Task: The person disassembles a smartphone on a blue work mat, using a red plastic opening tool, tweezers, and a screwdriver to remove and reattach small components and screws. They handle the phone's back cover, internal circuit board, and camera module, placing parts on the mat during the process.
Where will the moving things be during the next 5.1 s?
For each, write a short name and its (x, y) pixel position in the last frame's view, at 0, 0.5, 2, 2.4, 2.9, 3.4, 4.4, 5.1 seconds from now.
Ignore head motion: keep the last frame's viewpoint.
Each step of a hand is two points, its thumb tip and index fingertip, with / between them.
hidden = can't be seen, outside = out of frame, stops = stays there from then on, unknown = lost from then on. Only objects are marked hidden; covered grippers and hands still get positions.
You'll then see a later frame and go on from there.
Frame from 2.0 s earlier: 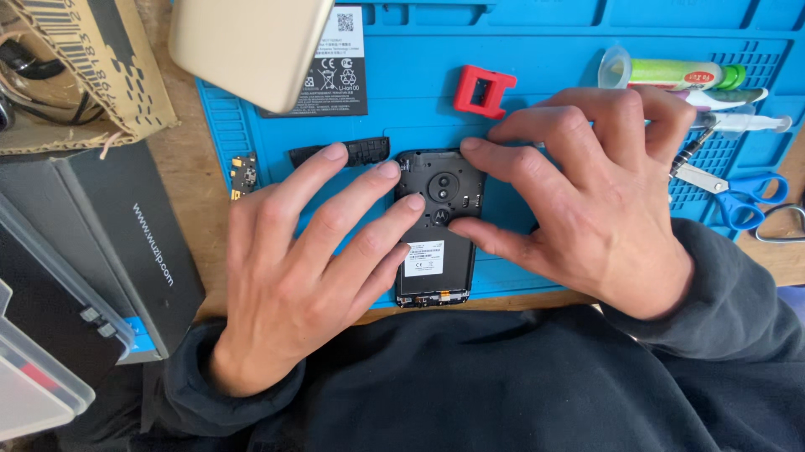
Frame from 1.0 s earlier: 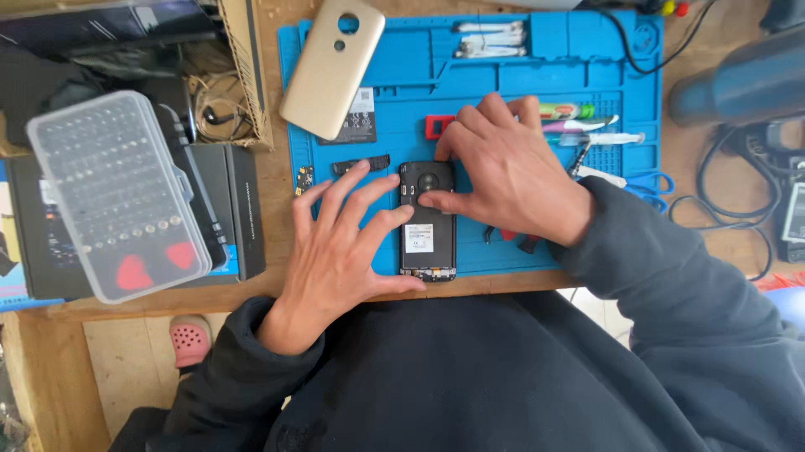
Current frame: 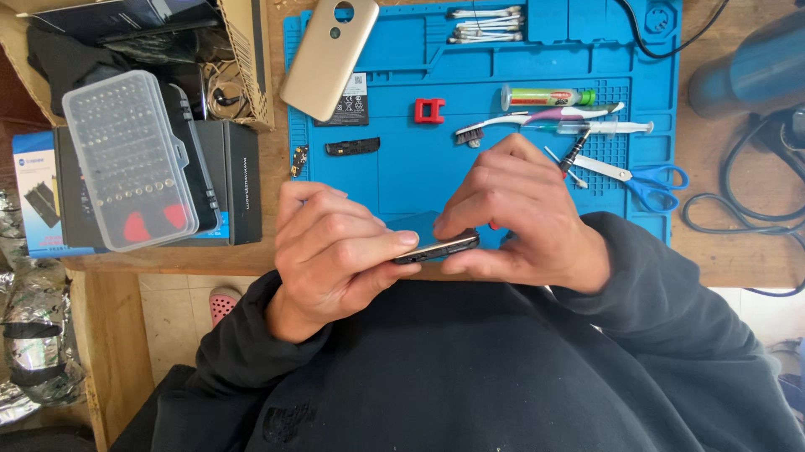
black opened smartphone: (435, 249) (441, 236) (445, 245) (436, 225) (424, 221) (413, 215) stops
red square magnetizer block: (429, 112) (429, 112) (429, 112) (429, 112) (429, 112) (429, 112) (429, 112) (420, 130)
left hand: (411, 266)/(414, 236) (420, 247)/(392, 246) (404, 201)/(381, 231) (414, 218)/(437, 207) (407, 218)/(418, 209) (396, 195)/(403, 144) (415, 135)/(420, 79) (428, 146)/(423, 111)
right hand: (443, 272)/(444, 232) (471, 221)/(465, 203) (451, 191)/(475, 221) (454, 197)/(417, 198) (438, 203)/(414, 196) (461, 171)/(481, 165) (526, 247)/(531, 224) (524, 227)/(536, 225)

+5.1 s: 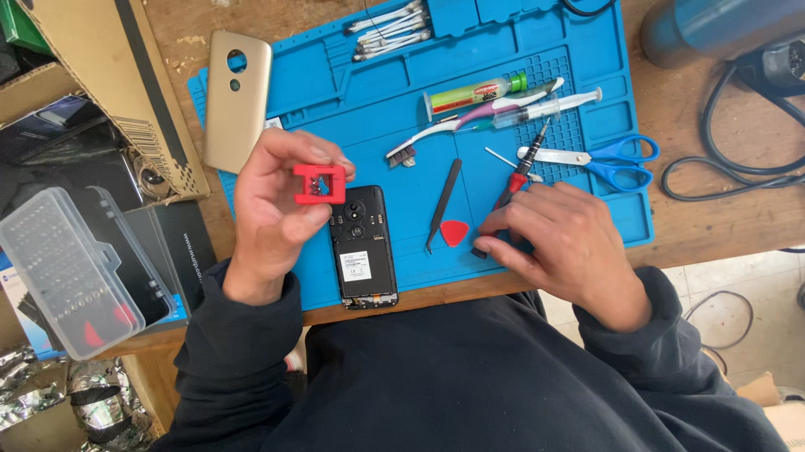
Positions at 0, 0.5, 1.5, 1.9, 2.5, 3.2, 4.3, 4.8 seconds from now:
red square magnetizer block: (320, 185) (328, 189) (272, 234) (218, 260) (217, 267) (226, 270) (249, 275) (268, 279)
black curved tweezers: (443, 205) (443, 205) (443, 205) (457, 220) (406, 229) (360, 257) (367, 253) (371, 252)
left hand: (323, 206)/(319, 162) (334, 208)/(313, 168) (283, 242)/(252, 226) (232, 271)/(191, 252) (235, 280)/(184, 259) (237, 288)/(189, 267) (279, 287)/(227, 260) (290, 276)/(264, 253)
right hand: (475, 244)/(492, 237) (474, 243)/(489, 236) (448, 214)/(436, 206) (473, 206)/(461, 195) (381, 238)/(388, 210) (351, 265)/(331, 226) (351, 264)/(342, 232) (342, 263)/(351, 233)

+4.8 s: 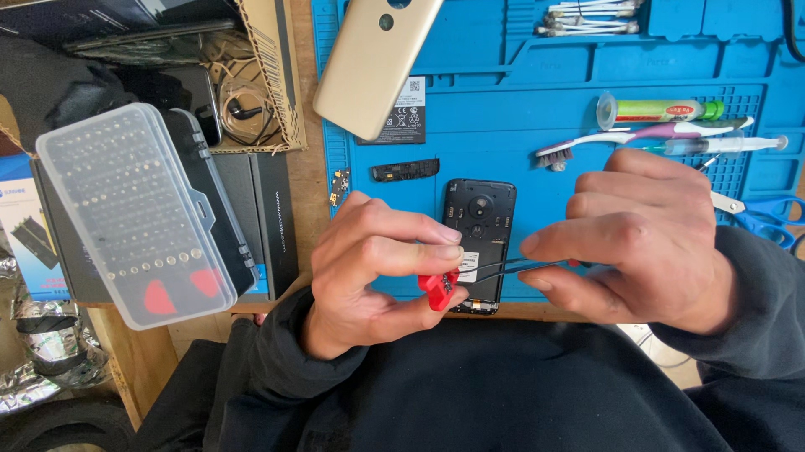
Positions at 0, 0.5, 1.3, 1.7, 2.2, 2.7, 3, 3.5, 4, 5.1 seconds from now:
black curved tweezers: (518, 265) (517, 265) (505, 274) (507, 271) (505, 277) (507, 273) (506, 275) (506, 274) (505, 276) (515, 269)
left hand: (466, 288)/(451, 258) (434, 314)/(436, 248) (427, 302)/(448, 251) (429, 300)/(449, 252) (430, 302)/(451, 250) (431, 302)/(450, 251) (430, 303)/(448, 252) (432, 303)/(450, 250) (432, 300)/(450, 250) (434, 297)/(451, 243)
right hand: (528, 285)/(521, 245) (533, 289)/(524, 238) (525, 302)/(519, 252) (521, 299)/(521, 248) (526, 305)/(520, 257) (522, 297)/(517, 249) (525, 301)/(521, 252) (521, 300)/(520, 249) (515, 302)/(520, 255) (521, 287)/(531, 245)

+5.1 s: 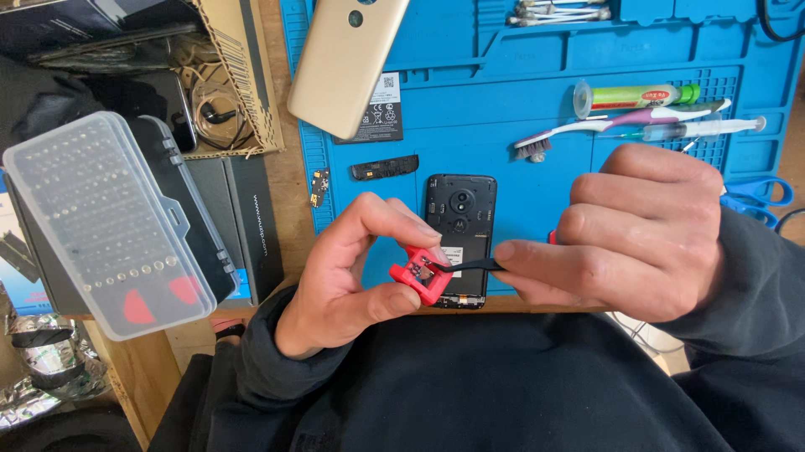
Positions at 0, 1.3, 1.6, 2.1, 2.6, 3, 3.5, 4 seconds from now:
red square magnetizer block: (421, 275) (448, 150) (451, 152) (441, 159) stops
black curved tweezers: (492, 264) (591, 197) (588, 191) (587, 179) (565, 233) (448, 220) (415, 250) (412, 241)
red and black screwdriver: hidden (597, 223) (597, 223) (597, 223) (597, 223) (597, 223) (675, 220) (647, 141)
left hand: (407, 296)/(426, 240) (453, 163)/(450, 130) (458, 164)/(457, 134) (462, 171)/(452, 141) (572, 253)/(559, 220) (454, 227)/(439, 205) (423, 255)/(420, 231) (430, 241)/(432, 224)
right hand: (499, 282)/(505, 239) (585, 212)/(598, 184) (560, 196)/(586, 183) (574, 194)/(587, 171) (559, 253)/(555, 227) (600, 250)/(581, 210) (658, 227)/(671, 201) (635, 161)/(688, 111)

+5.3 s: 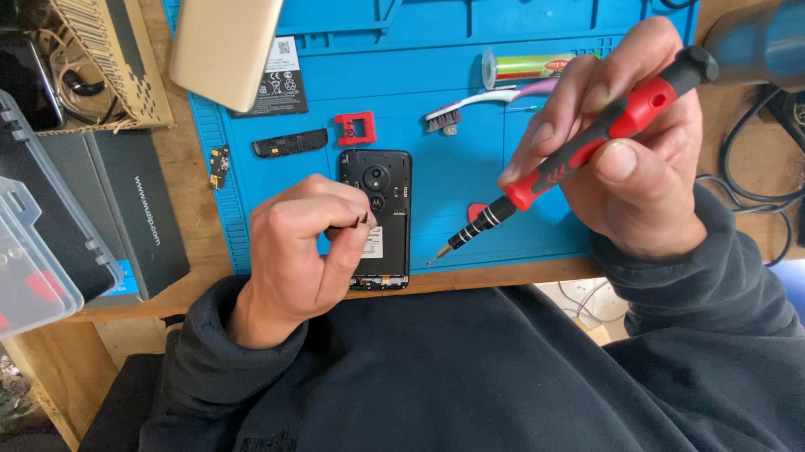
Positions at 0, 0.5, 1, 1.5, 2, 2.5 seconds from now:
black curved tweezers: (352, 223) (382, 229) (386, 247) (376, 249) stops
red and black screwdriver: (572, 153) (594, 132) (576, 128) (543, 131) stops
tiny screw: (429, 264) (433, 238) (434, 242) (423, 241) stops
left hand: (364, 227)/(358, 227) (406, 246)/(390, 218) (396, 256)/(399, 222) (406, 251)/(401, 220) stops
right hand: (605, 155)/(600, 98) (623, 137)/(623, 79) (611, 114)/(604, 81) (574, 106)/(573, 95) (577, 110)/(574, 92) (574, 114)/(573, 96)

